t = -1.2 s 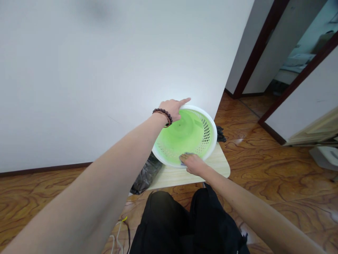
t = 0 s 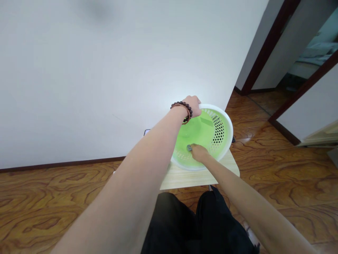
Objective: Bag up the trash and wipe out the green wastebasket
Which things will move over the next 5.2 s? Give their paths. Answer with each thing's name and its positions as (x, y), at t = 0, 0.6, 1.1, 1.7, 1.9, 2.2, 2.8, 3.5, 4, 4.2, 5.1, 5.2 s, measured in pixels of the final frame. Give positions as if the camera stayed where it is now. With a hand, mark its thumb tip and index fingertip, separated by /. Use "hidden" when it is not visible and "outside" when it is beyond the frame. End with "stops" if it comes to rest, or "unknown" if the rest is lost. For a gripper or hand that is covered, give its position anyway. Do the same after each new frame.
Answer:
small grey cloth: (190, 148) (192, 163) (191, 148) (192, 162) (196, 146) (188, 150) (194, 149) (190, 162) (194, 147) (187, 150) (188, 149) (186, 152)
right hand: (192, 150)/(191, 148) (199, 166)/(192, 165) (195, 149)/(192, 148) (200, 163)/(190, 159) (201, 149)/(196, 147) (193, 154)/(188, 151) (202, 153)/(194, 149) (196, 167)/(189, 160) (200, 151)/(194, 147) (191, 152)/(189, 151) (191, 151)/(189, 150) (189, 153)/(186, 151)

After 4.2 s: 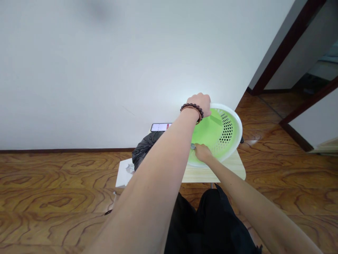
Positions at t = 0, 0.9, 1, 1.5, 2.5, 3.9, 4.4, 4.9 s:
small grey cloth: (193, 147) (194, 147) (192, 149) (200, 157) (199, 155) (190, 151) (207, 157) (204, 139)
left hand: (207, 112)/(207, 105) (207, 112)/(208, 105) (207, 112)/(207, 105) (206, 113)/(207, 108) (206, 112)/(206, 106) (211, 113)/(205, 107) (197, 109)/(190, 101) (205, 109)/(209, 102)
right hand: (197, 149)/(195, 149) (197, 148)/(194, 147) (195, 150)/(191, 148) (205, 159)/(197, 153) (205, 158)/(197, 150) (194, 155)/(191, 149) (212, 159)/(206, 156) (207, 142)/(204, 139)

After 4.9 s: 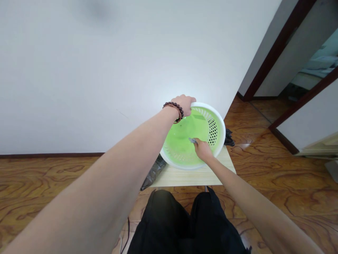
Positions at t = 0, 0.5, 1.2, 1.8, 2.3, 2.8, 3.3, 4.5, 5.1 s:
small grey cloth: (193, 141) (180, 153) (180, 147) (183, 166) (179, 151) (184, 161) (182, 155) hidden (177, 154)
left hand: (191, 112)/(194, 105) (192, 113)/(197, 105) (190, 113)/(191, 107) (190, 113)/(192, 107) (190, 113)/(192, 106) (192, 114)/(193, 105) (193, 113)/(193, 106) (194, 114)/(185, 89) (193, 111)/(196, 102)
right hand: (195, 144)/(193, 141) (184, 155)/(180, 152) (184, 148)/(182, 147) (188, 169)/(180, 161) (180, 153)/(179, 148) (189, 163)/(183, 159) (184, 155)/(181, 151) unknown

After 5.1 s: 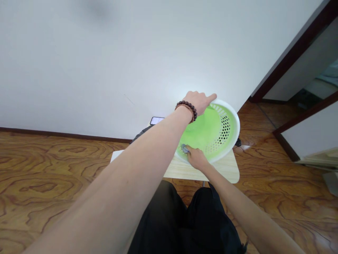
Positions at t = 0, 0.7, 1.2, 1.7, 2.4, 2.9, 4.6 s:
green plastic wastebasket: (207, 131) (209, 131) (207, 133) (203, 134) (203, 135) (203, 134) (183, 151)
small grey cloth: (184, 149) (189, 154) (192, 158) (187, 157) (180, 155) (183, 155) (188, 164)
left hand: (209, 107)/(214, 98) (214, 107)/(210, 102) (207, 107)/(204, 105) (200, 109)/(197, 106) (199, 108)/(195, 106) (199, 109)/(196, 107) (171, 182)/(169, 176)
right hand: (191, 153)/(187, 148) (190, 144)/(187, 142) (193, 160)/(187, 152) (180, 166)/(181, 152) (181, 164)/(180, 154) (180, 166)/(183, 155) (188, 187)/(182, 166)

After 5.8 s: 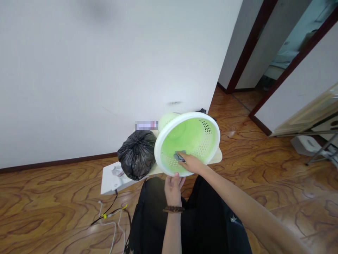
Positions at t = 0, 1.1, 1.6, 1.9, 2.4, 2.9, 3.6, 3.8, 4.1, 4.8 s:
green plastic wastebasket: (186, 143) (183, 142) (178, 142) (183, 143) (178, 142) (178, 141) (185, 142) (181, 142) (185, 144) (185, 144)
small grey cloth: (180, 157) (179, 163) (179, 161) (178, 163) (182, 153) (181, 148) (184, 149) (185, 151) (188, 171) (186, 169)
right hand: (181, 162)/(178, 152) (187, 166)/(181, 164) (184, 163)/(179, 152) (185, 164)/(179, 164) (186, 151)/(181, 149) (188, 150)/(180, 147) (194, 153)/(184, 148) (190, 156)/(182, 153) (196, 177)/(184, 172) (193, 176)/(183, 169)

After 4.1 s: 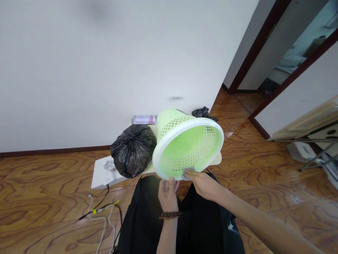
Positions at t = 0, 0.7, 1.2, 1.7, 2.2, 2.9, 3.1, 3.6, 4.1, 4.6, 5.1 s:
green plastic wastebasket: (185, 143) (186, 144) (182, 142) (185, 140) (189, 137) (185, 141) (190, 138) (193, 135) (189, 135) (186, 133) (188, 129)
small grey cloth: (187, 173) (185, 170) (183, 152) (185, 158) (189, 156) (185, 133) (191, 140) (175, 148) (176, 147) (184, 138) (184, 136)
right hand: (196, 181)/(183, 174) (193, 179)/(181, 170) (188, 158)/(180, 151) (190, 171)/(181, 160) (196, 171)/(186, 161) (191, 137)/(188, 135) (193, 143)/(189, 141) (173, 149)/(172, 150) (178, 148)/(178, 147) (190, 141)/(188, 138) (185, 140)/(184, 141)

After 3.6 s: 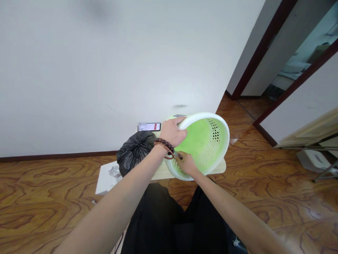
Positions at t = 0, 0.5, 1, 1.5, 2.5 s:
green plastic wastebasket: (196, 145) (192, 145) (189, 142) (191, 138) (192, 137)
small grey cloth: (178, 157) (179, 155) (187, 146) (187, 144) (190, 144)
left hand: (183, 131)/(187, 120) (184, 123)/(183, 112) (188, 118)/(185, 119) (189, 114)/(182, 113) (197, 112)/(183, 117)
right hand: (176, 158)/(175, 158) (181, 157)/(181, 155) (193, 149)/(191, 147) (188, 148)/(186, 149) (191, 150)/(189, 148)

